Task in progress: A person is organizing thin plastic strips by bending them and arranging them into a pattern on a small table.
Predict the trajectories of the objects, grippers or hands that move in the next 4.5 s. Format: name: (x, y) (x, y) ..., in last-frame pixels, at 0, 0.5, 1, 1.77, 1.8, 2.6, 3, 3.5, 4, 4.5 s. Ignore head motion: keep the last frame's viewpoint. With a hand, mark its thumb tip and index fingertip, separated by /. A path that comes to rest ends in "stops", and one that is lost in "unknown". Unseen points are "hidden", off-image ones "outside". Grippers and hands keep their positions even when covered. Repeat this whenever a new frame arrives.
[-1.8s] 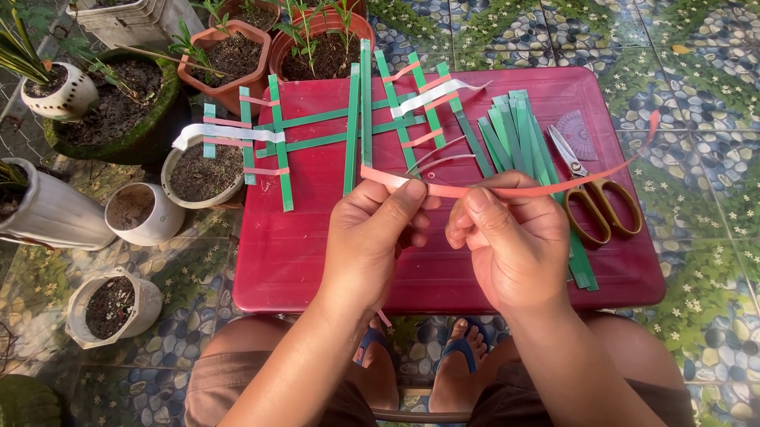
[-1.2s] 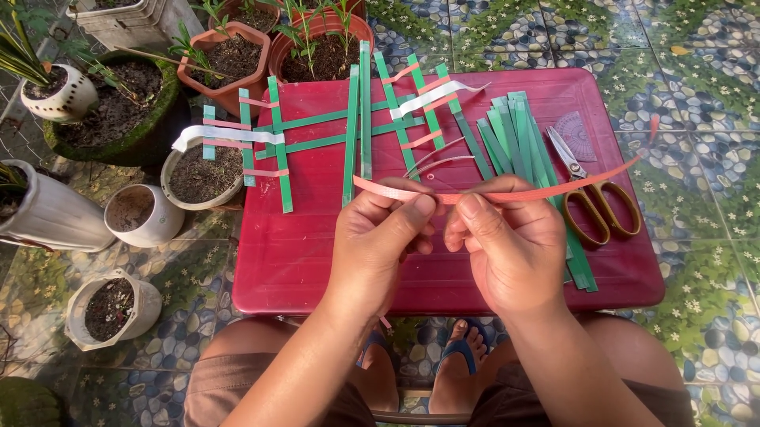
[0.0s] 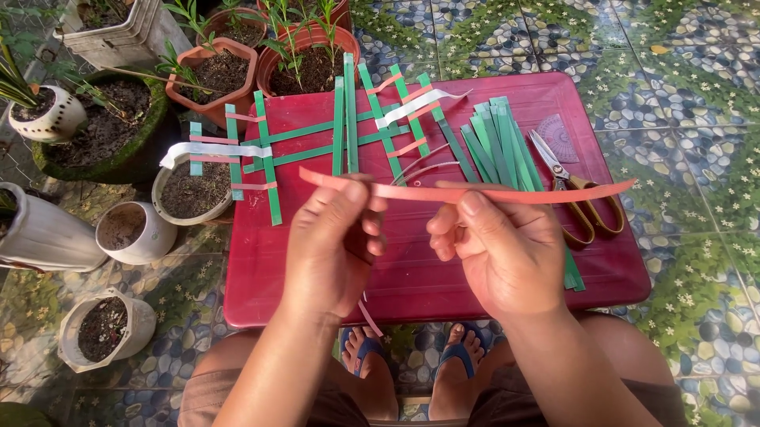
pink plastic strip: (468, 196) (445, 186) (443, 194) (394, 207) (393, 208) (340, 197) (453, 176) (480, 170) (448, 208) (446, 215)
pink plastic strip: (366, 313) (366, 313) (366, 313) (366, 313) (366, 313) (366, 313) (366, 313) (326, 234) (323, 212) (315, 195)
left hand: (359, 187)/(363, 189) (340, 177)/(343, 192) (324, 166)/(335, 181) (390, 204)/(391, 210) (390, 204)/(390, 211) (388, 205)/(388, 209) (371, 223)/(354, 218) (334, 221)/(336, 219) (338, 206)/(337, 221) (340, 185)/(337, 193)
right hand: (469, 204)/(447, 194) (489, 191)/(476, 191) (465, 201)/(442, 194) (453, 211)/(444, 206) (453, 213)/(445, 203) (455, 211)/(440, 200) (524, 163)/(516, 162) (529, 161)/(527, 165) (502, 189)/(497, 199) (497, 189)/(548, 165)

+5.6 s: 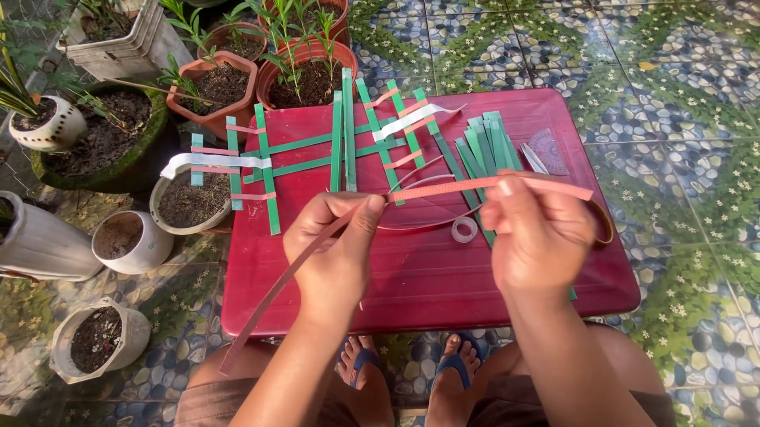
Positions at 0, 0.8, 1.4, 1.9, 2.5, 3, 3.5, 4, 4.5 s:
pink plastic strip: (386, 198) (373, 199) (364, 200) (393, 209) (437, 204) (443, 213) (441, 210) (424, 219) (442, 207)
left hand: (379, 195)/(370, 215) (380, 194)/(372, 213) (370, 190)/(361, 211) (397, 205)/(386, 221) (363, 189)/(361, 210) (413, 200)/(418, 190) (360, 187)/(384, 227) (375, 192)/(382, 183) (392, 193)/(411, 204)
right hand: (501, 185)/(506, 177) (535, 171)/(529, 159) (558, 165)/(548, 153) (538, 172)/(529, 160) (456, 199)/(439, 196) (448, 202)/(437, 201) (453, 200)/(443, 197) (439, 208)/(426, 206) (453, 197)/(442, 192)

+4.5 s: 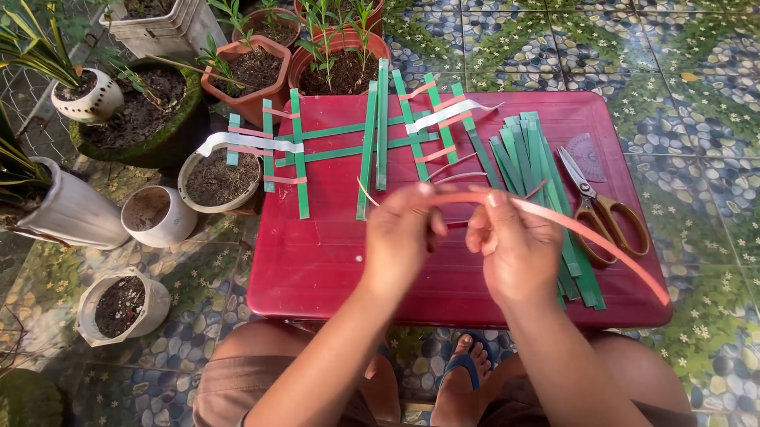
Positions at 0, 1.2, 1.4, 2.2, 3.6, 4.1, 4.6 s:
pink plastic strip: (456, 222) (456, 222) (456, 222) (456, 222) (456, 222) (466, 223) (472, 277)
pink plastic strip: (499, 200) (480, 203) (487, 206) (489, 213) (531, 181) (554, 173) (538, 191)
left hand: (429, 187)/(448, 199) (441, 233)/(454, 202) (440, 236)/(465, 198) (437, 237)/(457, 204) (407, 221)/(393, 220) (404, 225)/(400, 220) (406, 228)/(405, 224)
right hand: (491, 196)/(478, 189) (577, 193)/(550, 187) (581, 194)/(556, 182) (577, 201)/(564, 184) (557, 176)/(545, 174) (592, 163)/(577, 161) (531, 200)/(526, 224)

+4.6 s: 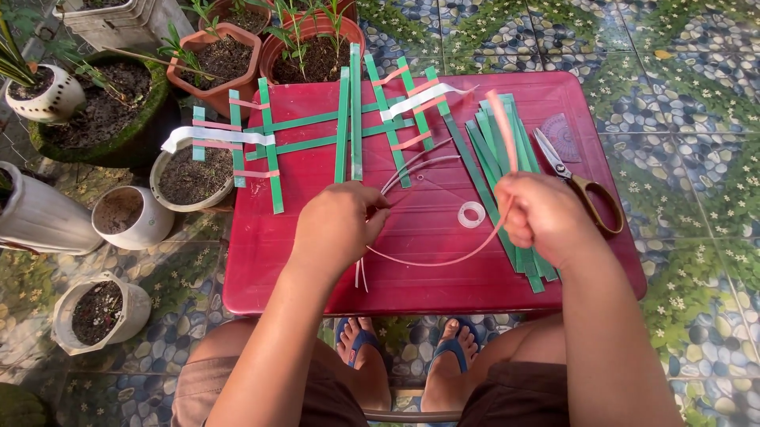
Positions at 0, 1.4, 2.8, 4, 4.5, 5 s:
pink plastic strip: (445, 263) (481, 235) (471, 245) (457, 263) stops
pink plastic strip: (513, 172) (504, 194) (490, 226) (520, 192) stops
white plastic strip: (392, 187) (392, 187) (392, 187) (383, 195) (382, 194) (431, 176)
white plastic strip: (389, 181) (389, 181) (389, 181) (381, 191) (379, 193) (397, 198)
left hand: (382, 216)/(381, 211) (451, 250)/(449, 242) (412, 259)/(414, 254) (376, 227)/(365, 213) (366, 213)/(361, 214) (384, 214)/(384, 210)
right hand: (507, 182)/(503, 206) (509, 191)/(521, 189) (499, 220)/(494, 224) (492, 200)/(486, 196) (480, 206)/(467, 208) (424, 214)/(418, 209)

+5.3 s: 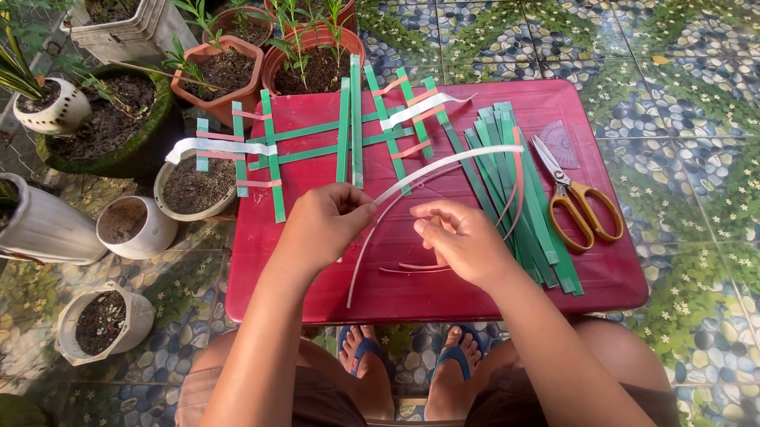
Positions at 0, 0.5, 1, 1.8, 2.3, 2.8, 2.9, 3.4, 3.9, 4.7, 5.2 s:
white plastic strip: (416, 177) (494, 181) (527, 165) (538, 170) (501, 181) (487, 189) (478, 194) (446, 212) (426, 221) (383, 228) (389, 233)
left hand: (368, 213)/(371, 214) (415, 239)/(419, 245) (405, 232)/(413, 244) (412, 216)/(423, 229) (426, 207)/(440, 221) (417, 201)/(408, 241) (438, 214)/(424, 237) (411, 195)/(413, 237) (420, 202)/(414, 246) (417, 202)/(402, 247) (423, 206)/(410, 248)
right hand: (419, 225)/(414, 215) (450, 199)/(438, 195) (462, 189)/(451, 185) (460, 192)/(452, 190) (435, 214)/(427, 209) (457, 200)/(448, 193) (451, 203)/(445, 198) (452, 201)/(447, 197) (454, 202)/(449, 196) (464, 197)/(455, 191) (430, 214)/(423, 235)

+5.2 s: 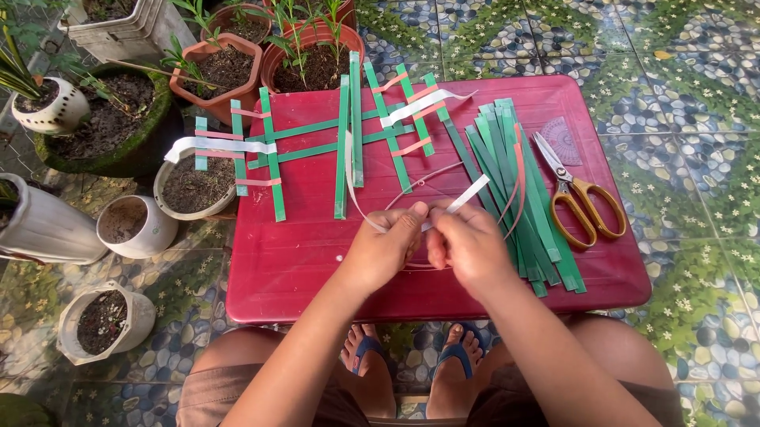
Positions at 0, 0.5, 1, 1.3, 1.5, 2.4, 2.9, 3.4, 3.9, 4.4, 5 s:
white plastic strip: (389, 230) (442, 216) (475, 194) (502, 180) (490, 182) (450, 214) (384, 229) (343, 205) (353, 221) (397, 226) (447, 211)
right hand: (431, 211)/(424, 232) (463, 196)/(448, 195) (449, 206)/(436, 212) (468, 191)/(453, 191) (455, 199)/(439, 202) (458, 200)/(445, 210) (428, 215)/(421, 231) (432, 216)/(421, 219) (451, 202)/(447, 201) (456, 202)/(445, 203) (451, 201)/(438, 202)

